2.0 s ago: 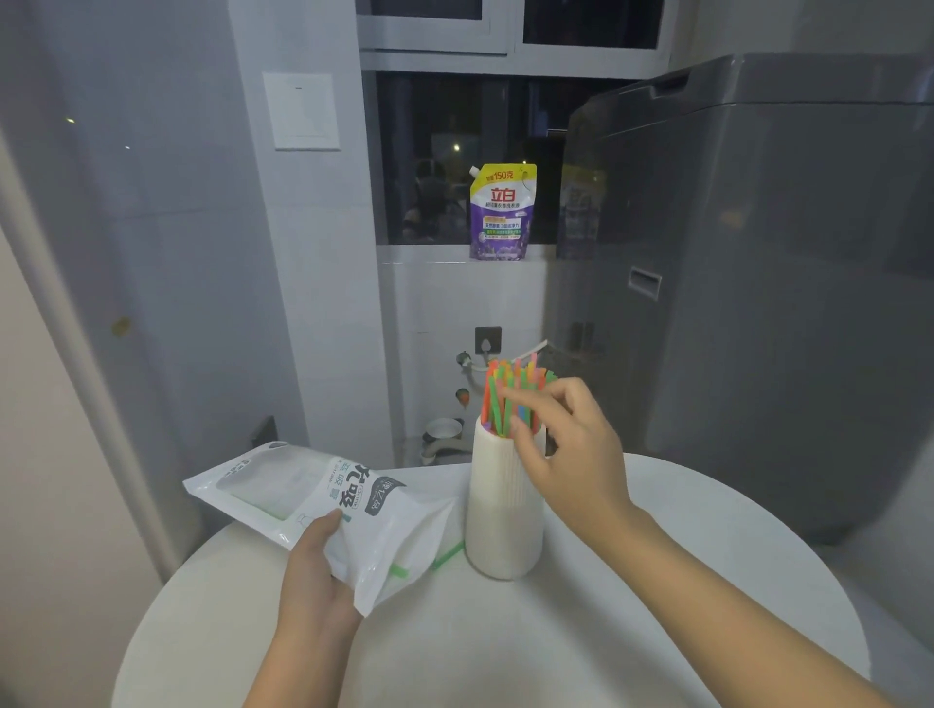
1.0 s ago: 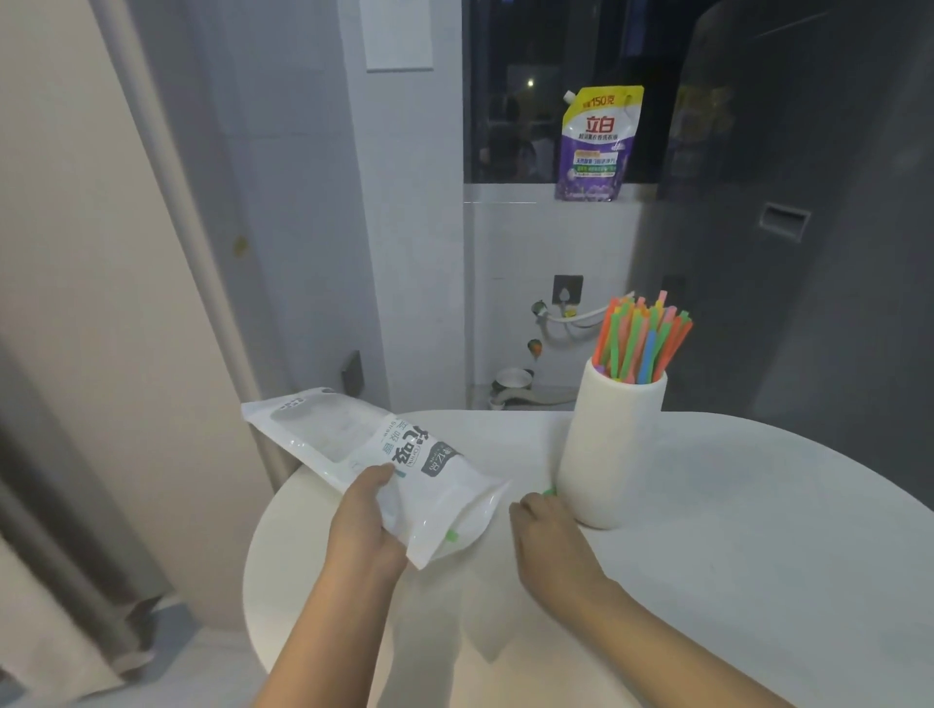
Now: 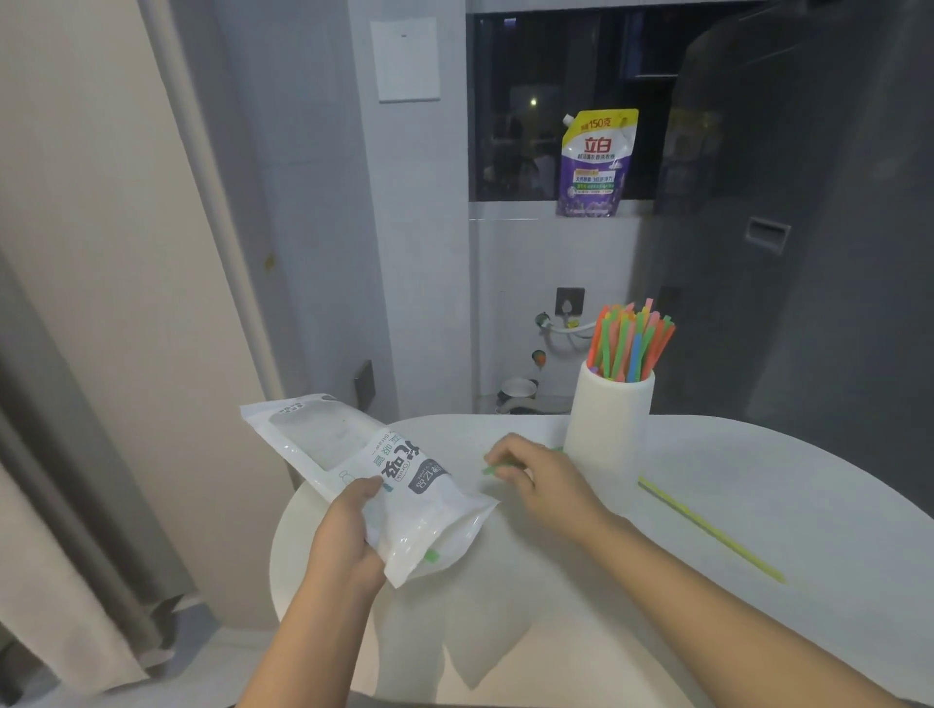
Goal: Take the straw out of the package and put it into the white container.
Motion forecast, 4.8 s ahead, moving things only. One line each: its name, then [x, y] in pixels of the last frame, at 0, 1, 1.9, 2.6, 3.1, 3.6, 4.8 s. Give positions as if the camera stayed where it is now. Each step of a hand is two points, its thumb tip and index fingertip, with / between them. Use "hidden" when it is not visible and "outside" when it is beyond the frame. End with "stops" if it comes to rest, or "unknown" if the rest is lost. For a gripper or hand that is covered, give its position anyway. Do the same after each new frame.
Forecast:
white plastic straw package: [372, 476] [444, 470] [457, 459] [466, 456] [476, 456] [483, 456] [486, 460]
green straw: [493, 470] [707, 218] [647, 340] hidden hidden hidden hidden
yellow straw: [711, 528] [711, 528] [711, 528] [711, 528] [697, 512] [723, 408] [653, 343]
green straw: [379, 512] [448, 499] [456, 490] [465, 488] [478, 489] [479, 479] [472, 476]
left hand: [394, 480]/[397, 467] [467, 473]/[473, 462] [477, 463]/[484, 449] [487, 462]/[492, 451] [497, 461]/[502, 448] [502, 461]/[509, 452] [503, 461]/[511, 449]
right hand: [501, 466]/[493, 466] [794, 70]/[793, 65] [644, 298]/[651, 308] [683, 405]/[686, 403] [717, 521]/[703, 519] [716, 430]/[707, 429] [637, 332]/[655, 335]

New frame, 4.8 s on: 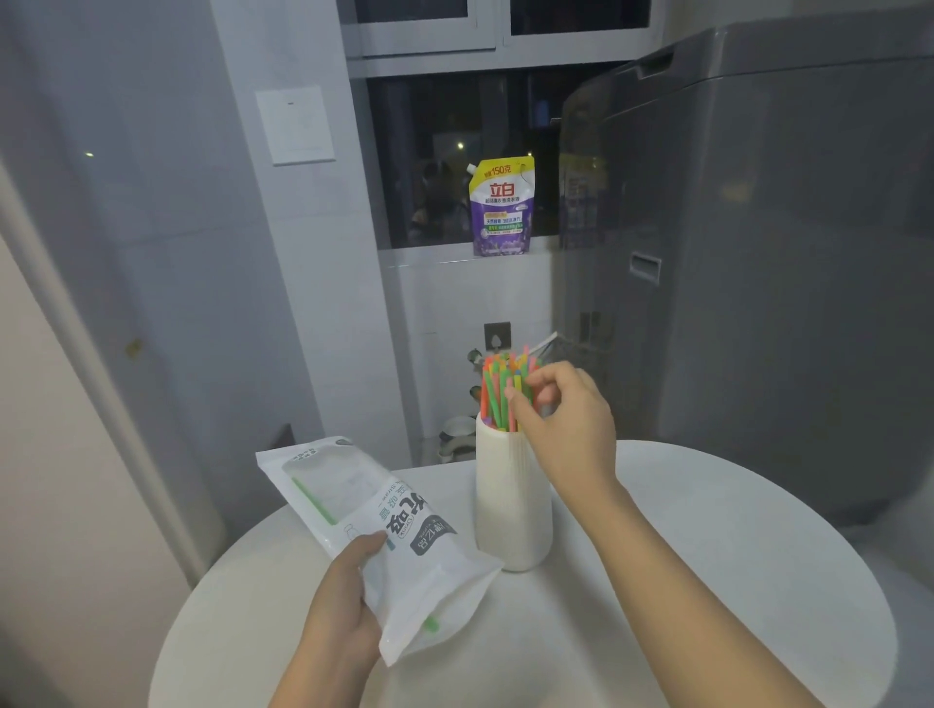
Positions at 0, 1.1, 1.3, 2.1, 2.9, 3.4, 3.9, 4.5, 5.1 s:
white plastic straw package: [379, 534] [304, 436] [306, 428] [270, 405] [300, 508] [312, 511] [320, 510] stops
green straw: [365, 555] hidden hidden [356, 495] [495, 442] [551, 307] [531, 302] [526, 309] [517, 300]
left hand: [398, 533]/[406, 518] [360, 476]/[345, 450] [362, 472]/[341, 444] [340, 472]/[323, 452] [321, 507]/[319, 495] [327, 509]/[323, 498] [332, 507]/[331, 493] stops
right hand: [512, 384]/[529, 384] [450, 528]/[424, 551] [443, 530]/[433, 555] [444, 541]/[415, 550] [540, 408]/[558, 363] [592, 228]/[605, 183] [543, 216]/[545, 149] [512, 228]/[513, 163] [515, 216]/[524, 150]

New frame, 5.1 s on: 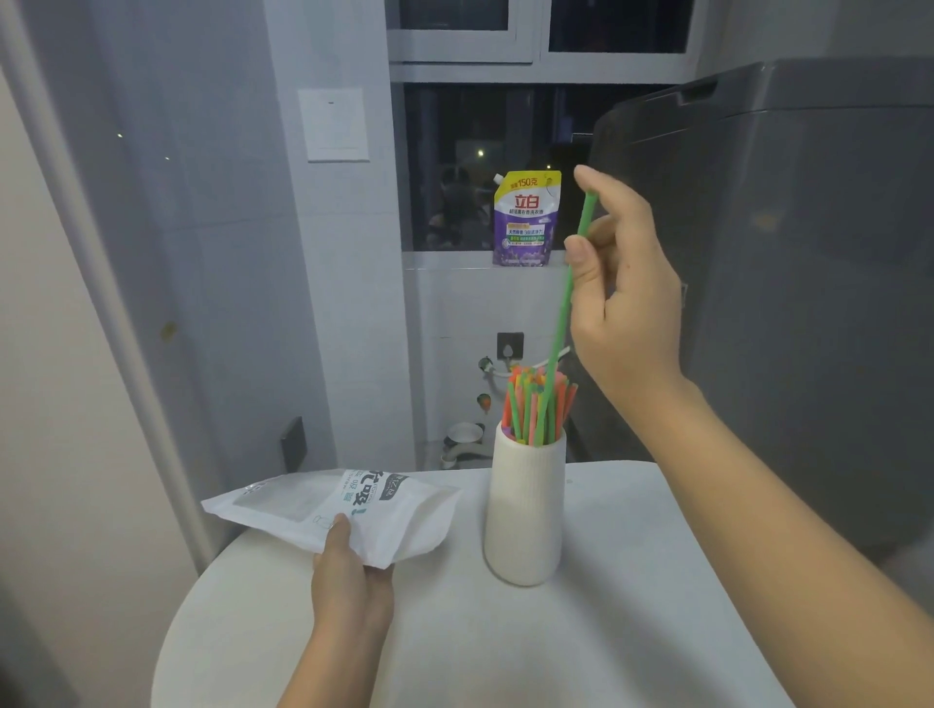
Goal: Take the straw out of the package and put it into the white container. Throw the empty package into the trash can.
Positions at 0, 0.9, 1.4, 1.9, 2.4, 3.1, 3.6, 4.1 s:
white plastic straw package: [336, 511] [333, 515] [335, 513] [340, 513] [342, 512] [353, 509] [362, 498] [259, 567]
green straw: [563, 318] [565, 314] [559, 307] [550, 357] hidden hidden hidden hidden
left hand: [350, 511]/[347, 498] [343, 513]/[344, 498] [345, 513]/[346, 499] [349, 512]/[350, 502] [352, 512]/[355, 502] [359, 507]/[365, 494] [361, 503]/[385, 487] [257, 567]/[263, 559]
right hand: [570, 236]/[584, 172] [545, 322]/[551, 336] [532, 358]/[535, 362] [528, 395]/[535, 393] [505, 354]/[527, 323] [507, 389]/[503, 359] [470, 487]/[473, 484] [364, 568]/[386, 517]

